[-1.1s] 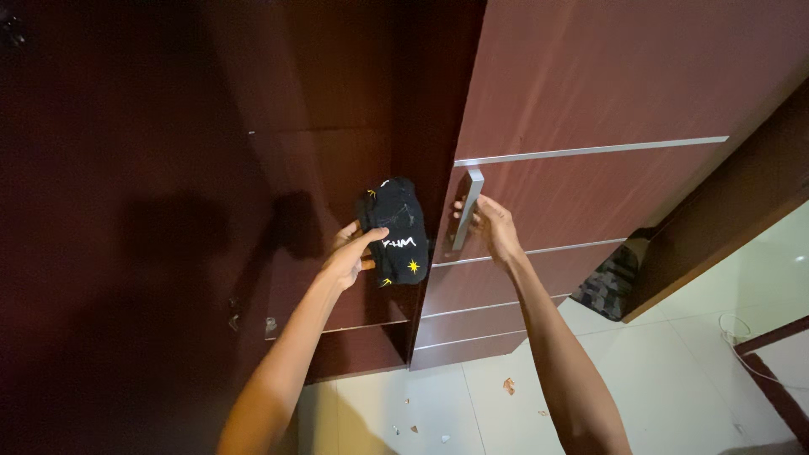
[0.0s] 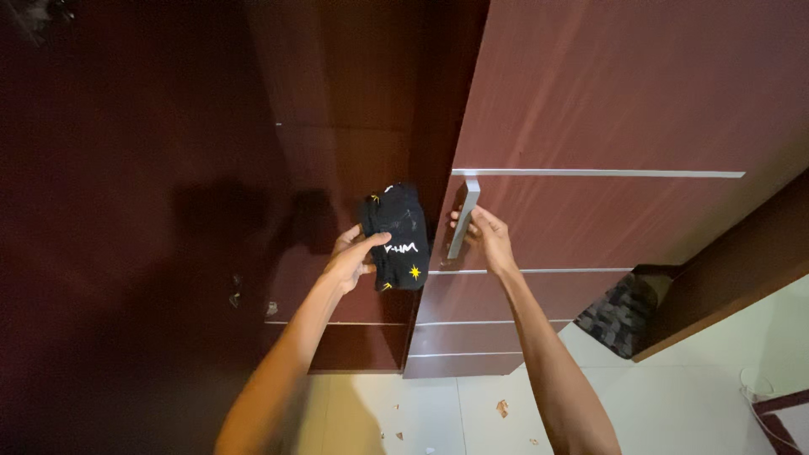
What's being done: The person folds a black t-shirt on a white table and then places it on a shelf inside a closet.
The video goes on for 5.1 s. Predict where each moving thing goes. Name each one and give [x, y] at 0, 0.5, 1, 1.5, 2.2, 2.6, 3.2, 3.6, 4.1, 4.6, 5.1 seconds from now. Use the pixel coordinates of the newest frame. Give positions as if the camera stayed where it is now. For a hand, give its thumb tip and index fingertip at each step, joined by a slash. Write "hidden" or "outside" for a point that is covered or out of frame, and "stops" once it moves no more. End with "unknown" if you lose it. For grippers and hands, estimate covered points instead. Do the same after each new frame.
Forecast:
black t-shirt with yellow stars: [396, 238] [397, 253] [414, 286] [458, 313] [482, 361] [479, 363] [498, 362] [532, 379] [605, 420] [654, 448] [680, 454]
reddish-brown closet door with silver handle: [562, 190] [572, 200] [591, 249] [610, 266] [622, 292] [617, 291] [639, 314] [668, 323] [724, 347] [767, 371] [773, 364]
left hand: [389, 238]/[385, 228] [386, 255]/[385, 241] [400, 284]/[402, 270] [448, 310]/[448, 294] [472, 361]/[469, 342] [469, 361]/[469, 341] [487, 356]/[493, 336] [524, 371]/[528, 349] [596, 412]/[598, 390] [642, 443]/[641, 420] [670, 450]/[668, 428]
right hand: [478, 210]/[462, 204] [481, 239]/[479, 223] [494, 294]/[504, 269] [534, 340]/[541, 314] [576, 379]/[578, 360] [577, 380]/[580, 358] [593, 399]/[608, 370] [629, 426]/[646, 396] outside/[744, 453] outside outside

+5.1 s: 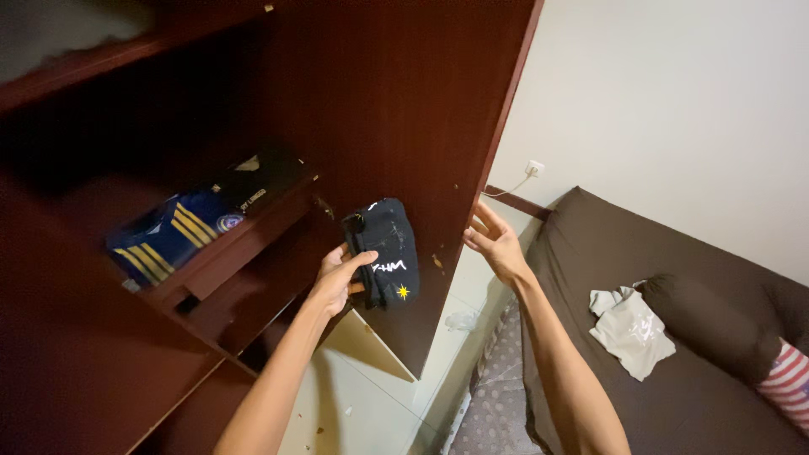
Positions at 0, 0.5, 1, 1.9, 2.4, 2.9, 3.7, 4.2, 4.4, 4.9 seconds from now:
black t-shirt with yellow stars: [383, 253] [388, 240] [398, 235] [427, 206] [434, 192] [415, 201] [322, 251] [317, 273] [323, 276] [346, 274]
reddish-brown closet door with silver handle: [394, 162] [399, 159] [403, 158] [415, 136] [413, 122] [410, 138] stops
left hand: [374, 255]/[371, 245] [378, 237]/[380, 226] [387, 230]/[391, 221] [418, 203]/[413, 195] [426, 190]/[420, 182] [407, 203]/[402, 193] [295, 234]/[306, 231] [285, 276]/[291, 264] [280, 277]/[286, 264] [291, 276]/[295, 264]
right hand: [466, 232]/[472, 198] [468, 241]/[476, 215] [477, 232]/[486, 217] [501, 198]/[507, 185] [501, 189]/[505, 176] [491, 194]/[495, 182] [331, 252]/[359, 225] [354, 254]/[344, 252] [371, 258]/[363, 251] [396, 260]/[403, 260]

